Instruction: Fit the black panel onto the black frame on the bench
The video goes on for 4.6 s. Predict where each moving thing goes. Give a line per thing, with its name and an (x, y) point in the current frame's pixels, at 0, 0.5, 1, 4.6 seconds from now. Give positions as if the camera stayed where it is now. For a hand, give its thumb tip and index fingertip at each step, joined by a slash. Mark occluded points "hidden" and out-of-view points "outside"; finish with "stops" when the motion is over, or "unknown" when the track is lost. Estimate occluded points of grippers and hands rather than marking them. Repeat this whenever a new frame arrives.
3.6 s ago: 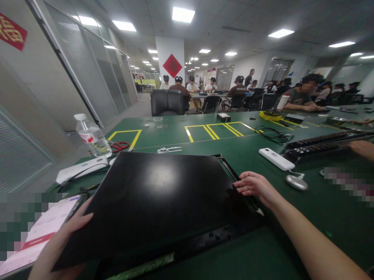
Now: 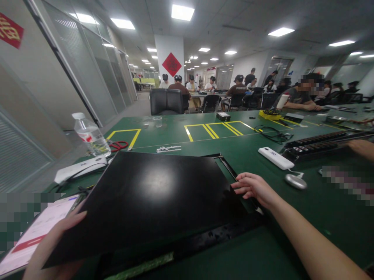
flat black panel: (161, 194) (161, 195) (165, 197) (176, 197)

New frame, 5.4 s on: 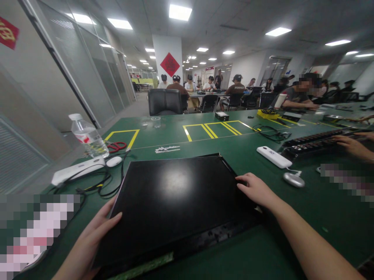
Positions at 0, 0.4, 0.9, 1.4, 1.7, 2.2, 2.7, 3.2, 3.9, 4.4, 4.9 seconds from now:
flat black panel: (175, 198) (176, 199) (176, 199) (176, 199) (176, 199) (176, 199) (176, 199) (180, 202) stops
right hand: (239, 184)/(235, 180) (238, 185)/(235, 181) (246, 188)/(235, 181) (246, 189)/(235, 182) (245, 188)/(235, 182) (244, 188)/(234, 181) (244, 188)/(234, 181) (243, 188)/(234, 181) stops

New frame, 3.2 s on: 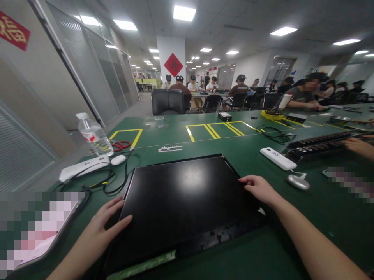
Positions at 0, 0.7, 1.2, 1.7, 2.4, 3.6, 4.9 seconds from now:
left hand: (129, 212)/(129, 202) (126, 215)/(128, 207) (128, 217)/(131, 204) (126, 255)/(139, 240) (116, 262)/(127, 259) (116, 260)/(128, 264) (113, 222)/(104, 235)

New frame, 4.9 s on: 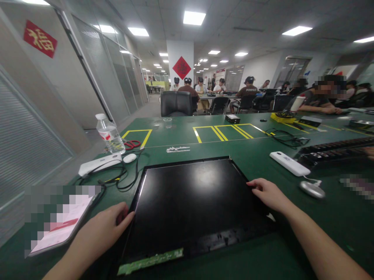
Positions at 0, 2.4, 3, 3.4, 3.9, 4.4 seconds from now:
flat black panel: (195, 201) (190, 195) stops
left hand: (133, 213)/(125, 224) (145, 201)/(134, 194) (147, 204)/(141, 193) stops

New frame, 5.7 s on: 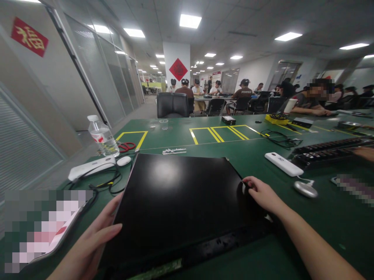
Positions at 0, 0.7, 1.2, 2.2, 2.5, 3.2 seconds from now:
flat black panel: (181, 197) (182, 194) (184, 191) (231, 167) (258, 160) (282, 162)
left hand: (120, 219)/(126, 195) (119, 222)/(122, 195) (108, 211)/(117, 192) (128, 203)/(140, 203) (135, 211)/(145, 208) (142, 221)/(149, 214)
right hand: (250, 190)/(242, 184) (245, 180)/(242, 182) (252, 178)/(243, 173) (288, 177)/(276, 165) (294, 176)/(298, 170) (290, 172)/(311, 172)

